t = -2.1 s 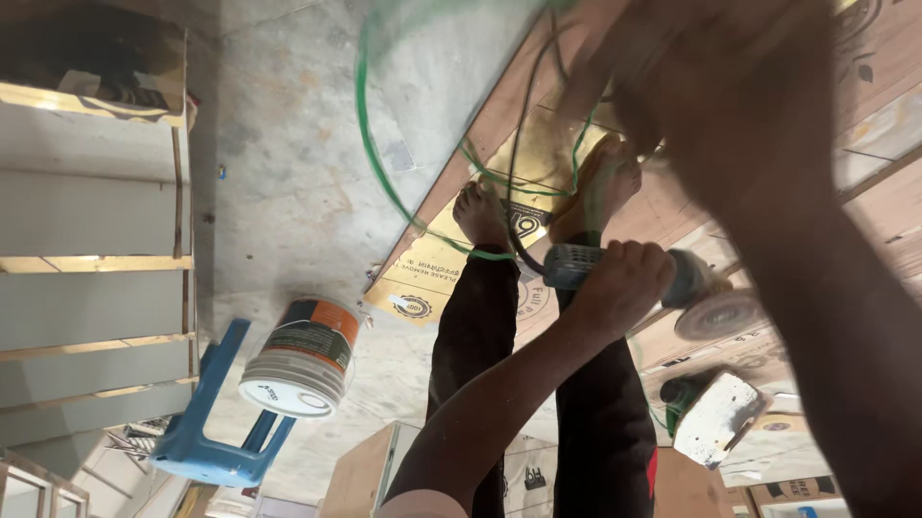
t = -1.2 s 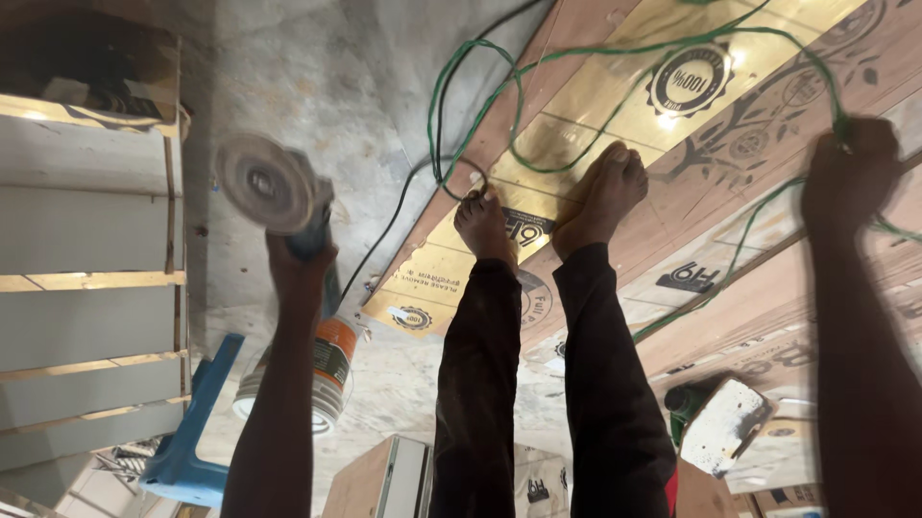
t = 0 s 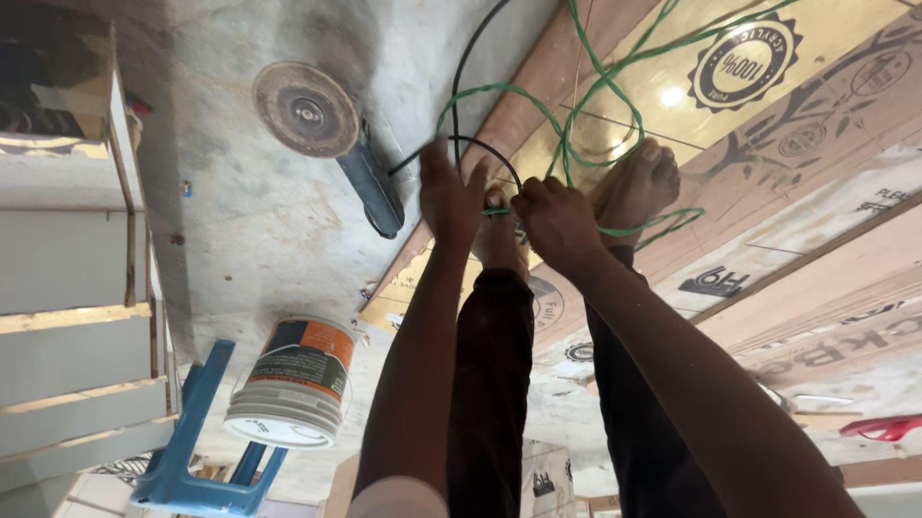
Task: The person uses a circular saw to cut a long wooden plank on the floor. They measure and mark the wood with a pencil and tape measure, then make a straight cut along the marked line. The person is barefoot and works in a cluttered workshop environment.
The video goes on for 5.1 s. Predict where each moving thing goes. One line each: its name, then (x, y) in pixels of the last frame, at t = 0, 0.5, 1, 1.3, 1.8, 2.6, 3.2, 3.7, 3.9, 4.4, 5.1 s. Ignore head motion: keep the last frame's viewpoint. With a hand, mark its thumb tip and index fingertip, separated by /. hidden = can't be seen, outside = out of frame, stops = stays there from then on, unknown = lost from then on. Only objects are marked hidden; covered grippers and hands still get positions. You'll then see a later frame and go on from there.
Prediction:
green electrical cord: (583, 129) (566, 97) outside (660, 465) stops
black power cord: (458, 138) (295, 163) (329, 14) stops
orange pencil: hidden hidden hidden hidden hidden (517, 370) (504, 323) (538, 336) (544, 342) (543, 342) (604, 400)
long plywood plank with clipped corners: hidden hidden hidden hidden (672, 228) (672, 228) (672, 228) (651, 279) (652, 276) (618, 275) (657, 382)
left hand: (466, 151)/(433, 134) (275, 216)/(280, 208) (445, 172)/(425, 136) (671, 140)/(639, 100) (419, 267)/(414, 243) (516, 394)/(522, 376) (486, 347)/(492, 339) (523, 342)/(532, 332) (530, 345)/(538, 339) (530, 347)/(533, 341) (600, 404)/(607, 393)
right hand: (524, 218)/(522, 213) (725, 101)/(740, 109) (773, 121)/(785, 87) (511, 335)/(522, 306) (556, 479)/(558, 468) (569, 460)/(569, 452) (598, 381)/(618, 382) (609, 364)/(629, 367) (604, 366)/(620, 364) (557, 362)/(573, 353) (605, 409)/(608, 404)

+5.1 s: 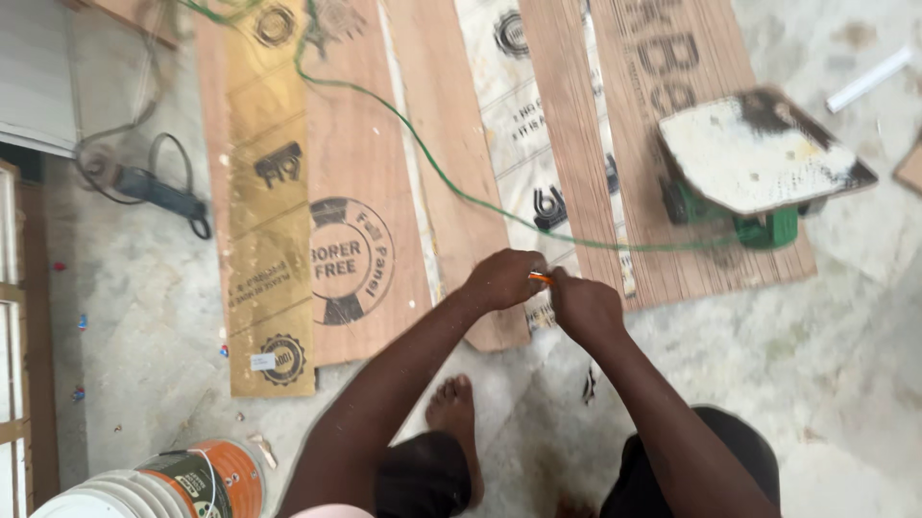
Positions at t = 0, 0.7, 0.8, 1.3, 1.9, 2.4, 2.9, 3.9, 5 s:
orange pencil: (540, 278) (604, 262) (601, 265) (610, 264) (606, 282) (616, 302) (619, 297) (640, 289) (595, 289)
long plywood plank with clipped corners: (454, 151) (442, 113) (442, 116) (423, 136) (442, 240) stops
blue and white tape measure: hidden hidden hidden hidden hidden (593, 178) (531, 263) (514, 311) (536, 284)
left hand: (544, 287)/(539, 271) (532, 319)/(534, 308) (531, 323)/(535, 309) (505, 317)/(504, 315) (545, 258)/(531, 230) (603, 200)/(606, 167) (522, 235)/(524, 245) (524, 314)/(519, 302) (545, 281)/(545, 280)
right hand: (557, 287)/(561, 283) (582, 252)/(592, 238) (579, 254)/(591, 239) (587, 258)/(601, 242) (585, 301)/(604, 265) (615, 316)/(620, 284) (614, 308)/(619, 280) (629, 283)/(638, 275) (589, 289)/(588, 275)

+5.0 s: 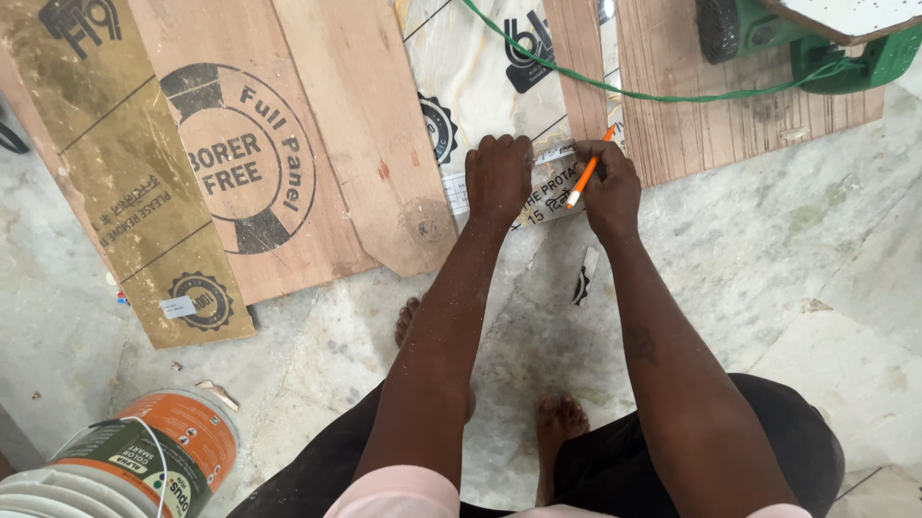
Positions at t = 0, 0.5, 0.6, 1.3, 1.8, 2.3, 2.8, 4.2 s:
orange pencil: (591, 167) (580, 156) (580, 154) (693, 129) (642, 164) (620, 164) (595, 164) outside
blue and white tape measure: (513, 167) (512, 170) (510, 169) (495, 170) (497, 170) (494, 169) (493, 171) (499, 158)
left hand: (524, 161)/(524, 160) (522, 162)/(523, 157) (521, 163)/(521, 159) (501, 175)/(512, 167) (506, 172)/(512, 166) (501, 170)/(506, 165) (500, 170)/(507, 163) (514, 149)/(509, 138)
right hand: (582, 167)/(582, 149) (585, 154)/(580, 143) (586, 153)/(579, 143) (677, 116)/(662, 105) (616, 157)/(612, 153) (583, 164)/(587, 158) (562, 167)/(568, 162) unknown

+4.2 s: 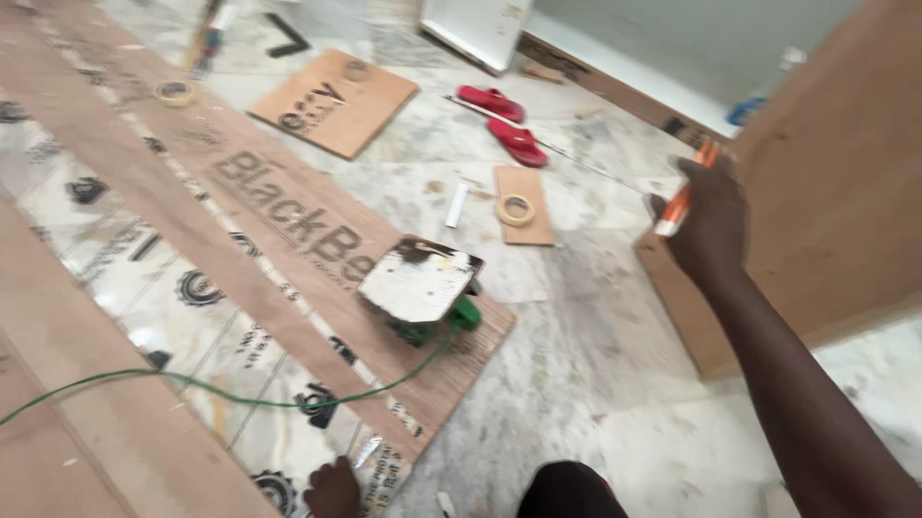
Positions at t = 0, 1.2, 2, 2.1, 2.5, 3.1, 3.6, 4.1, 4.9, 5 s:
orange pencil: (687, 190) (437, 466) (436, 467) (436, 466) (433, 469) (434, 413) (424, 425) (412, 433) stops
blue and white tape measure: (343, 478) (342, 487) (342, 486) (342, 485) (343, 488) (340, 492) (341, 496) (346, 503) stops
left hand: (349, 465)/(343, 459) (347, 468)/(343, 465) (347, 470)/(344, 468) (347, 469)/(343, 467) (345, 466)/(341, 464) (345, 485)/(346, 477) (352, 488)/(349, 484) (354, 490)/(350, 487) (357, 489)/(352, 474) (357, 490)/(353, 475)
right hand: (658, 204)/(686, 164) (417, 474)/(426, 469) (419, 477)/(426, 471) (418, 477)/(426, 472) (416, 483)/(418, 467) (418, 421)/(412, 422) (403, 443)/(402, 439) (390, 452)/(393, 446) stops

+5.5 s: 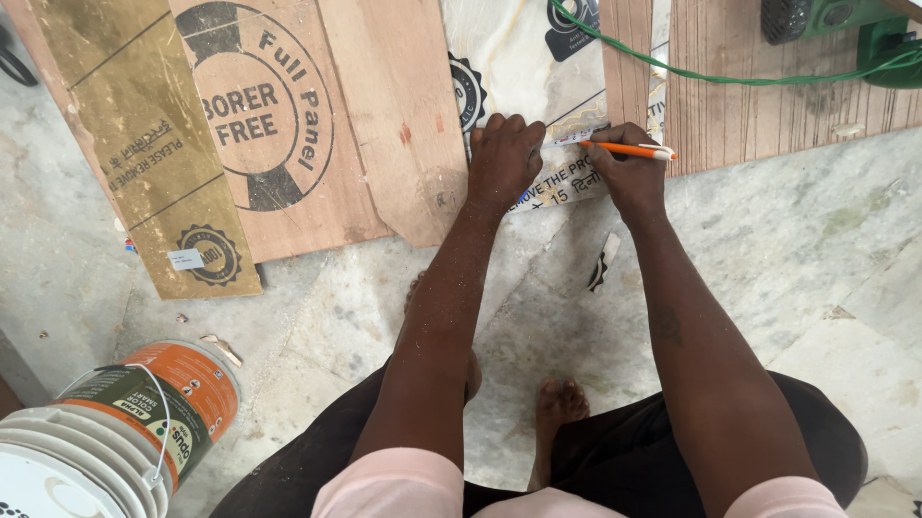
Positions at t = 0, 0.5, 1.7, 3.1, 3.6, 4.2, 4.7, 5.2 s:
orange pencil: (628, 148) (628, 150) (629, 150) (633, 151) (630, 151) (632, 151) (735, 117) (577, 180)
long plywood plank with clipped corners: (398, 112) (398, 112) (398, 112) (398, 112) (398, 112) (398, 112) (398, 112) (382, 80)
blue and white tape measure: (519, 165) (519, 169) (516, 174) (515, 174) (515, 174) (515, 175) (515, 178) (375, 183)
left hand: (534, 157)/(540, 140) (533, 156)/(540, 140) (533, 154)/(534, 147) (535, 153)/(535, 146) (534, 154)/(535, 147) (535, 155)/(536, 147) (545, 144)/(537, 139) (406, 111)/(379, 107)
right hand: (589, 150)/(595, 144) (589, 151)/(595, 146) (590, 152)/(594, 144) (590, 154)/(592, 147) (590, 152)/(593, 144) (589, 152)/(593, 147) (702, 93)/(689, 94) (563, 162)/(566, 156)

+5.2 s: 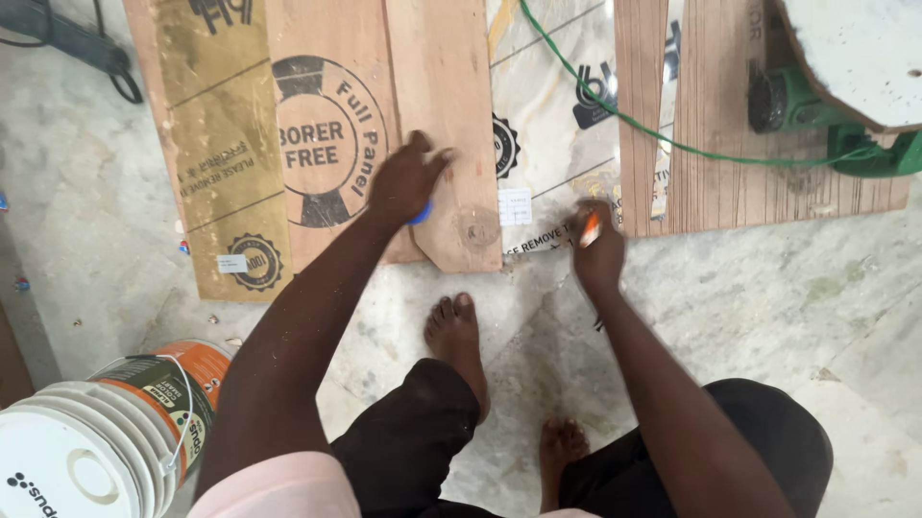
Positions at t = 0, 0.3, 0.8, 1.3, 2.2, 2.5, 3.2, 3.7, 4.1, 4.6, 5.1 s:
orange pencil: (591, 229) (513, 293) (534, 267) (562, 265) (566, 264) (568, 265) (569, 263) (570, 263) (569, 260) (583, 261) (572, 253)
long plywood plank with clipped corners: (444, 127) (440, 111) (490, 130) (527, 123) (546, 98) (547, 102) stops
blue and white tape measure: (419, 210) (336, 206) (319, 179) stops
left hand: (451, 156)/(427, 151) (415, 194)/(390, 180) (472, 204)/(459, 197) (496, 216)/(486, 188) (494, 217)/(478, 186) (494, 218)/(480, 185) (494, 216)/(479, 182) (494, 215)/(479, 180) (494, 213)/(479, 177) stops
right hand: (580, 212)/(583, 208) (510, 283)/(517, 268) (532, 264)/(542, 242) (569, 262)/(574, 242) (575, 256)/(577, 244) (576, 256)/(578, 243) (575, 255)/(579, 243) (576, 252)/(580, 241) (577, 250)/(579, 240) (593, 248)/(594, 237) (588, 248)/(594, 236)

